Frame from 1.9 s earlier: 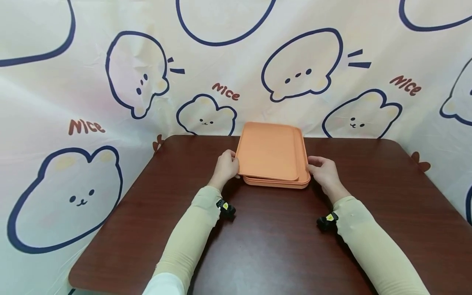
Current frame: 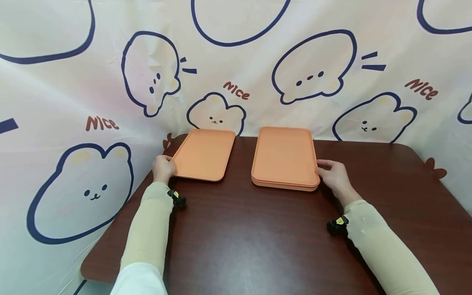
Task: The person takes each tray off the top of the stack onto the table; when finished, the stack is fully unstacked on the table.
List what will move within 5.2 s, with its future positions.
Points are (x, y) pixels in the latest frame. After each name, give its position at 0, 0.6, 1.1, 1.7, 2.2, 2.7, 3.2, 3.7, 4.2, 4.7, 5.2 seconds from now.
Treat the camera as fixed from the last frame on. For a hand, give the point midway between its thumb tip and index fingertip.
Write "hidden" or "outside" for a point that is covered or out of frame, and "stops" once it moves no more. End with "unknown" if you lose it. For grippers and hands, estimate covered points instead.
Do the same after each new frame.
orange plastic tray: (285, 156) (285, 156) (285, 156) (285, 156) (285, 156) (285, 156) (285, 156) (286, 157) (275, 156) (260, 156) (254, 156)
left hand: (168, 160) (168, 161) (168, 162) (171, 153) (201, 146) (230, 149) (249, 157) (251, 161) (240, 161) (228, 160) (222, 160)
right hand: (312, 165) (312, 165) (311, 165) (314, 163) (318, 160) (317, 158) (312, 162) (310, 165) (300, 164) (285, 163) (279, 162)

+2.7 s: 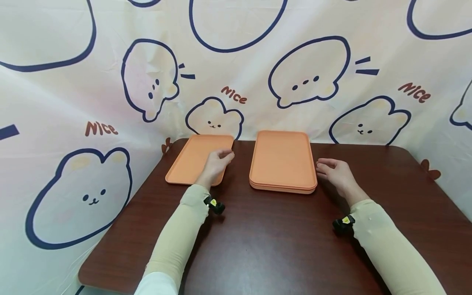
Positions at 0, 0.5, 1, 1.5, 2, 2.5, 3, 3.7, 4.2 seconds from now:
orange plastic tray: (283, 159) (283, 159) (283, 159) (272, 159) (259, 158) (254, 158) (253, 158) (264, 157) (282, 157)
left hand: (228, 152) (247, 160) (249, 165) (238, 164) (226, 163) (220, 163) stops
right hand: (314, 160) (309, 165) (308, 168) (297, 167) (283, 166) (277, 165) (277, 164) (288, 161) (308, 161)

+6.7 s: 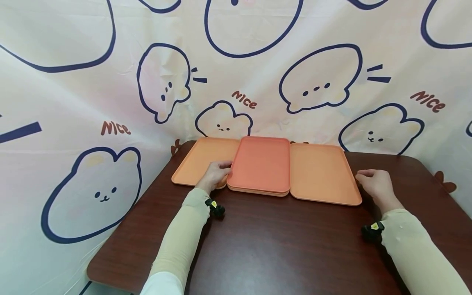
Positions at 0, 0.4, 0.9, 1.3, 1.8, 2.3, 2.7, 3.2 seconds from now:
coral red plastic tray: (260, 164) (260, 164) (260, 164) (260, 164) (261, 164) (262, 162) (264, 162) (275, 160)
right hand: (353, 175) (332, 166) (304, 163) (293, 165) (283, 169) (286, 165) (288, 164) (300, 164)

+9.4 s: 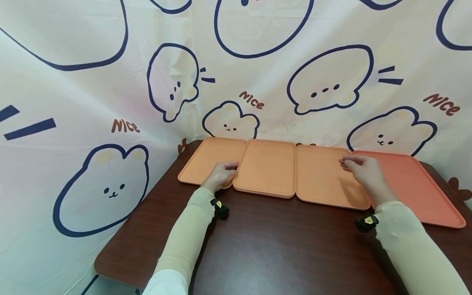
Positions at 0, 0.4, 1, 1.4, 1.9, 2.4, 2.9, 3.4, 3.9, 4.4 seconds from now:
orange plastic tray: (267, 167) (267, 167) (267, 167) (267, 167) (268, 165) (277, 162) (297, 174) (303, 198) (307, 231) (308, 244)
right hand: (339, 157) (314, 156) (294, 161) (290, 164) (294, 165) (300, 161) (313, 152) (306, 161) (298, 188) (294, 201)

